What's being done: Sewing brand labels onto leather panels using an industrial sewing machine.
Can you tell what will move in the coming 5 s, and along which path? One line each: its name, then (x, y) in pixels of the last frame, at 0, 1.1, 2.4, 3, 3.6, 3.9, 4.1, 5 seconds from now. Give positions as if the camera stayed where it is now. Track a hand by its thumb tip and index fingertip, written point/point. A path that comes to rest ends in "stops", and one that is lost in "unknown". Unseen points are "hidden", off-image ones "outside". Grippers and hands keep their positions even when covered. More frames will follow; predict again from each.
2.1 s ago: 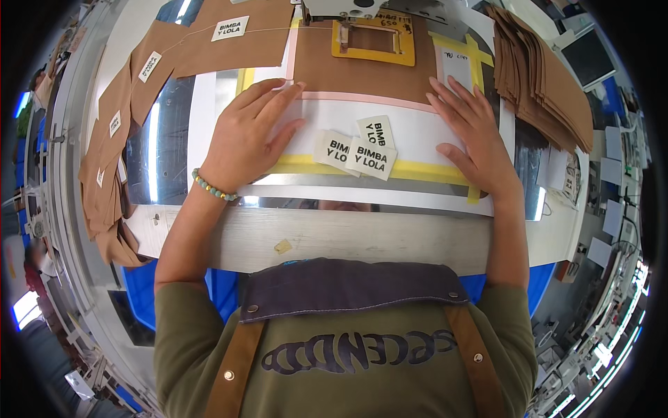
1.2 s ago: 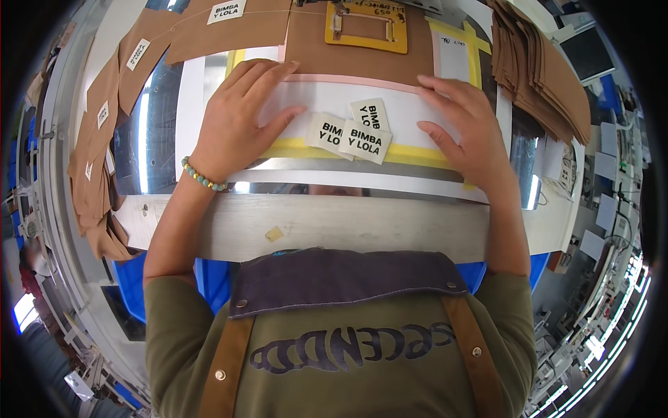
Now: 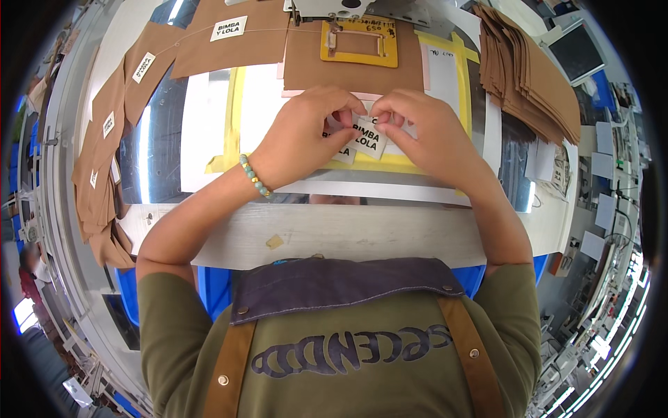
white BIMBA Y LOLA label: (366, 137) (366, 59) (359, 44) (359, 45) (358, 36) (363, 28) (361, 26) (322, 38)
brown leather panel: (353, 56) (353, 56) (353, 56) (353, 56) (353, 56) (353, 56) (353, 56) (334, 47)
left hand: (348, 139)/(360, 112) (324, 81)/(329, 65) (328, 79)/(336, 51) (314, 72)/(319, 39) (295, 71)/(303, 39) (290, 71)/(301, 38) (294, 73)/(309, 38) (316, 72)/(331, 48)
right hand: (379, 130)/(378, 119) (379, 51)/(378, 48) (384, 61)/(364, 48) (382, 59)/(351, 51) (382, 50)/(352, 40) (379, 48)/(353, 35) (408, 46)/(387, 24) (474, 24)/(458, 14)

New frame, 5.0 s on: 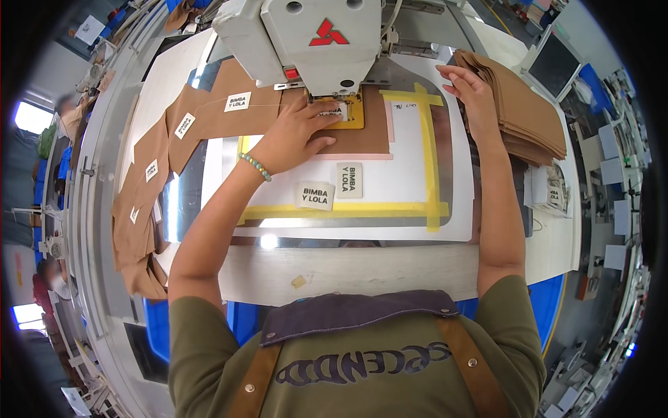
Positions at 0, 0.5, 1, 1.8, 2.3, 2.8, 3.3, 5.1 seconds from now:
white BIMBA Y LOLA label: (331, 111) (332, 111) (334, 102) (331, 101) (356, 112) (340, 118) (340, 118) (251, 120)
brown leather panel: (336, 123) (335, 125) (335, 114) (330, 115) (358, 118) (337, 131) (334, 131) (254, 120)
brown leather panel with label: (238, 102) (238, 102) (238, 102) (238, 102) (238, 102) (251, 108) (252, 108) (188, 125)
left hand: (329, 140)/(339, 118) (328, 140)/(339, 119) (327, 132)/(332, 108) (292, 136)/(296, 109) (304, 133)/(315, 124) (256, 145)/(261, 131) (294, 155)/(304, 119) (337, 196)/(348, 160)
right hand: (452, 76)/(439, 70) (452, 76)/(439, 70) (438, 82)/(426, 78) (378, 138)/(381, 116) (389, 160)/(407, 143) (393, 164)/(397, 139) (393, 159)/(392, 151) (523, 108)/(523, 104)

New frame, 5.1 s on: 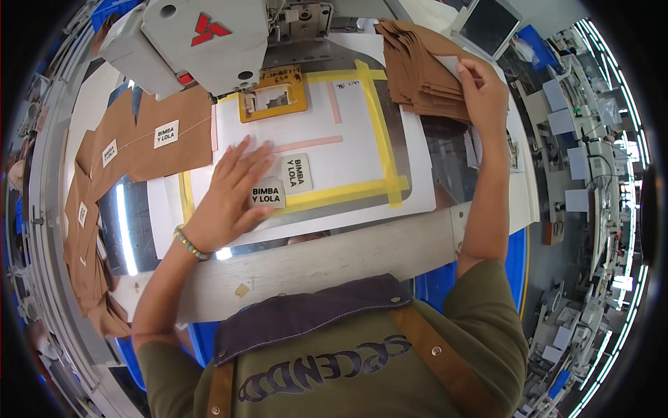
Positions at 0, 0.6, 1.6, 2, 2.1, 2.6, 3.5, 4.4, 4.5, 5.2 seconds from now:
white BIMBA Y LOLA label: (296, 173) (296, 173) (296, 173) (296, 173) (296, 173) (296, 173) (296, 173) (271, 140) (273, 140) (275, 101)
brown leather panel: (438, 61) (368, 88) (277, 113) stops
left hand: (262, 196)/(266, 155) (309, 145)/(319, 111) (227, 170)/(233, 142) (233, 182)/(231, 148) (233, 182)/(231, 147) (229, 179)/(228, 146) (224, 174)/(221, 147) (276, 155)/(279, 145) (277, 152)/(280, 144) (249, 144)/(250, 120)
right hand: (455, 69)/(455, 65) (331, 131)/(323, 124) (335, 145)/(329, 112) (343, 157)/(333, 116) (344, 160)/(332, 120) (350, 162)/(334, 130) (347, 159)/(332, 130) (302, 138)/(297, 121) (300, 141)/(297, 125) (277, 88)/(276, 87)

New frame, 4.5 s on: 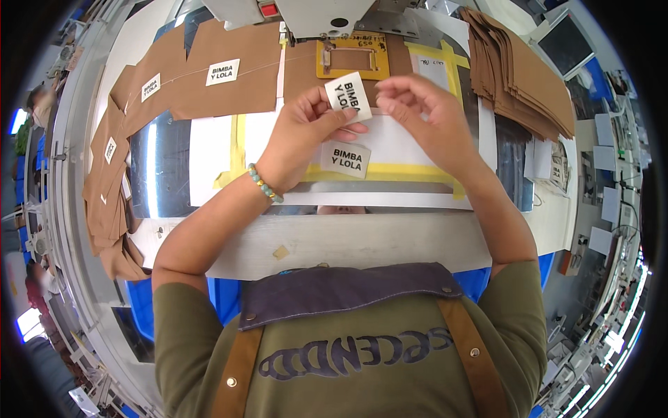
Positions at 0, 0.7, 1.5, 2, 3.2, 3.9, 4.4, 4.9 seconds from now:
white BIMBA Y LOLA label: (349, 97) (350, 58) (350, 60) (349, 59) (349, 60) (349, 53) (351, 46) (351, 45)
brown leather panel: (347, 71) (347, 71) (347, 71) (347, 71) (347, 71) (347, 71) (347, 71) (357, 57)
left hand: (351, 111)/(354, 104) (318, 97)/(324, 72) (323, 91)/(332, 64) (315, 87)/(319, 58) (305, 89)/(310, 59) (295, 90)/(301, 64) (289, 90)/(294, 65) (306, 90)/(316, 58)
right hand: (381, 105)/(379, 88) (354, 45)/(352, 44) (390, 73)/(370, 66) (383, 71)/(373, 65) (378, 72)/(344, 65) (374, 66)/(340, 61) (372, 58)/(348, 53) (438, 47)/(425, 33)

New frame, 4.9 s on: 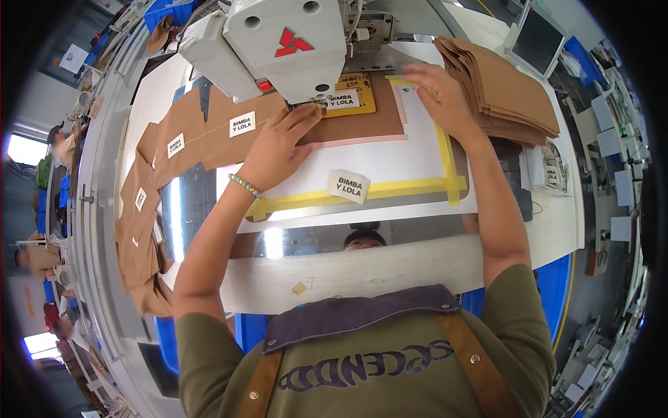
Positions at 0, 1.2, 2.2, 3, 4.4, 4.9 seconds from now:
white BIMBA Y LOLA label: (342, 100) (315, 115) stops
brown leather panel: (347, 112) (320, 131) stops
right hand: (416, 86)/(403, 76) (362, 121)/(338, 121) (365, 118)/(342, 115) (364, 120)/(341, 119) (375, 123)/(351, 114) (393, 105)/(379, 95)

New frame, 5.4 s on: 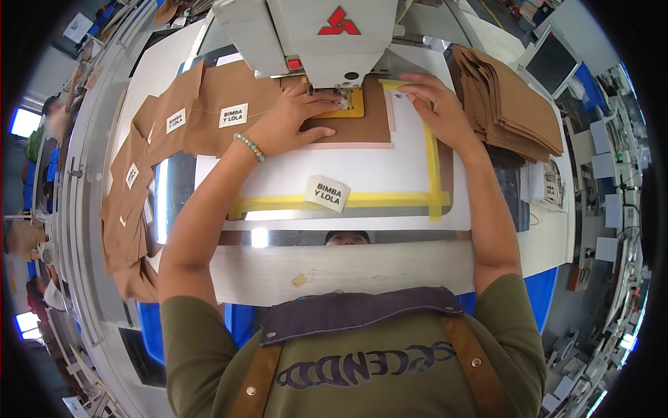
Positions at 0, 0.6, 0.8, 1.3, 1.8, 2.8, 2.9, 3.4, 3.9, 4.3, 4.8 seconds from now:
white BIMBA Y LOLA label: (233, 115) (233, 115) (233, 115) (233, 115) (194, 150) (156, 138) stops
white BIMBA Y LOLA label: (331, 99) (329, 93) (329, 93) (357, 105) (270, 115) (220, 114) stops
brown leather panel: (236, 110) (236, 110) (236, 110) (236, 110) (197, 125) (157, 132) stops
brown leather panel: (336, 113) (332, 105) (331, 106) (359, 111) (277, 111) (223, 111) stops
brown leather panel: (520, 99) (520, 99) (520, 99) (520, 99) (520, 99) (520, 99) (521, 103) (505, 95) (505, 92) (508, 94) (517, 103)
left hand: (329, 133)/(339, 108) (294, 128)/(298, 99) (283, 132)/(289, 101) (310, 133)/(319, 117) (227, 154)/(235, 143) (388, 201)/(403, 174) (405, 188)/(420, 165) (494, 154)/(505, 124) (500, 148)/(512, 113) (488, 136)/(493, 103) (480, 132)/(492, 100)
right hand: (412, 98)/(401, 90) (378, 130)/(382, 112) (374, 136)/(380, 116) (397, 148)/(405, 134) (401, 152)/(398, 147) (507, 123)/(510, 108) (509, 124)/(512, 109) (510, 109)/(509, 100) (509, 115)/(510, 102) (512, 114)/(514, 110) (537, 99)/(534, 92)

